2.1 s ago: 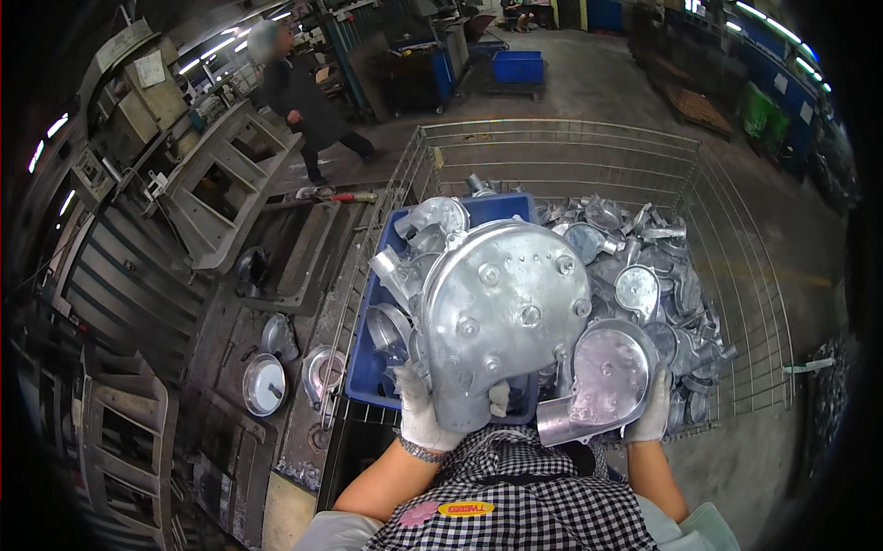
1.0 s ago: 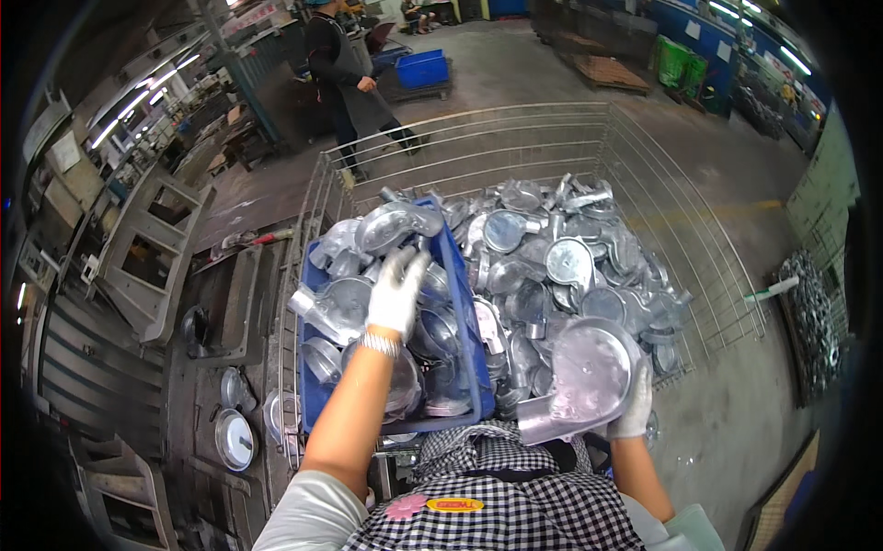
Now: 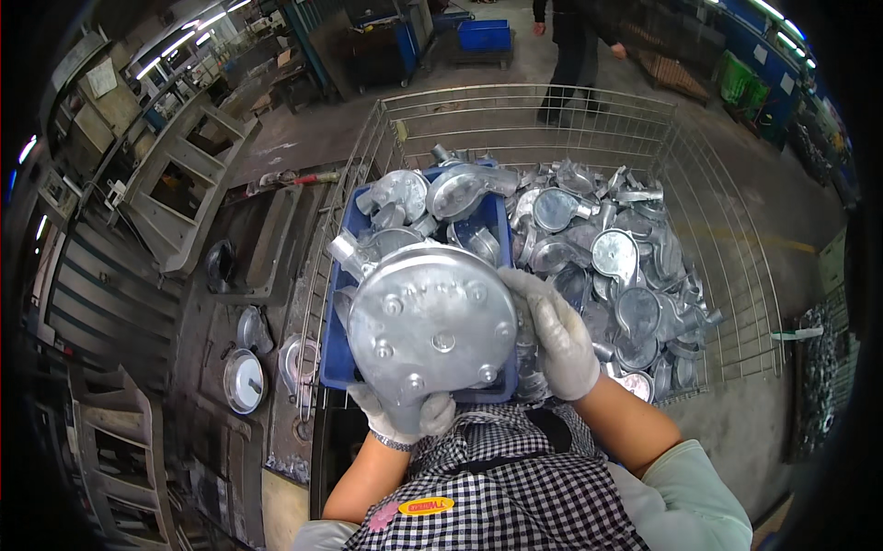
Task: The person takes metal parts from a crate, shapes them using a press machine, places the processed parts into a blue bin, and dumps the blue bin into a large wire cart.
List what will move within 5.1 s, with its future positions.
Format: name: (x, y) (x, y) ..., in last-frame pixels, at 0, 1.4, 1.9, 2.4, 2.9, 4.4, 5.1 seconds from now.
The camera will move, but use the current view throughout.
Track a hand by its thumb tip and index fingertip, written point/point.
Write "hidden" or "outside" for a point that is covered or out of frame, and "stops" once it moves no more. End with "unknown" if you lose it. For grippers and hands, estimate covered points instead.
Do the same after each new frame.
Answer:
silver snail-shaped metal housing: (432, 326) (484, 290) (473, 196) (483, 191) (483, 191) hidden hidden
blue plastic bin: (418, 282) (418, 282) (418, 282) (426, 290) (455, 289) (575, 157) (535, 175)
left hand: (332, 388)/(429, 356) (370, 336)/(469, 342) (441, 243)/(434, 231) (325, 378)/(345, 385) (362, 378)/(367, 381) (437, 134)/(433, 138) (382, 278)/(379, 283)
right hand: (543, 300)/(504, 274) (576, 263)/(541, 246) (554, 328)/(553, 315) (500, 365)/(519, 338) (543, 346)/(544, 322) (592, 244)/(646, 215) (636, 214)/(647, 204)

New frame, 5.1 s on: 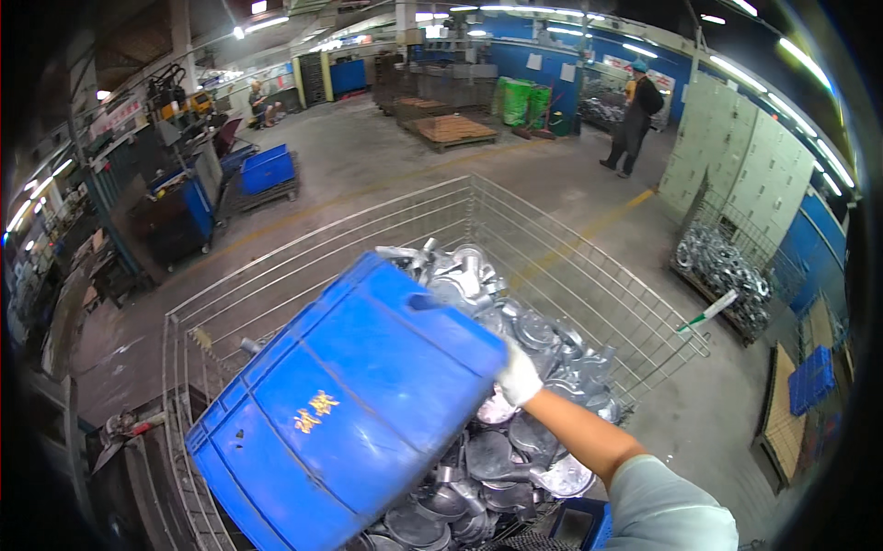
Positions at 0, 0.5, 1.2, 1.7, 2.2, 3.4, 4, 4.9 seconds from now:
blue plastic bin: (345, 406) (281, 387) (279, 380) (313, 460) (318, 492) outside (305, 520) (316, 501)
left hand: outside (263, 476)/(247, 489) (221, 459)/(234, 478) (222, 533)/(223, 541) outside outside outside outside
right hand: (481, 364)/(488, 338) (307, 247)/(342, 240) (386, 351)/(417, 340) (436, 454)/(458, 446) (487, 497)/(506, 469) outside (466, 507)/(448, 507) (560, 508)/(546, 507)

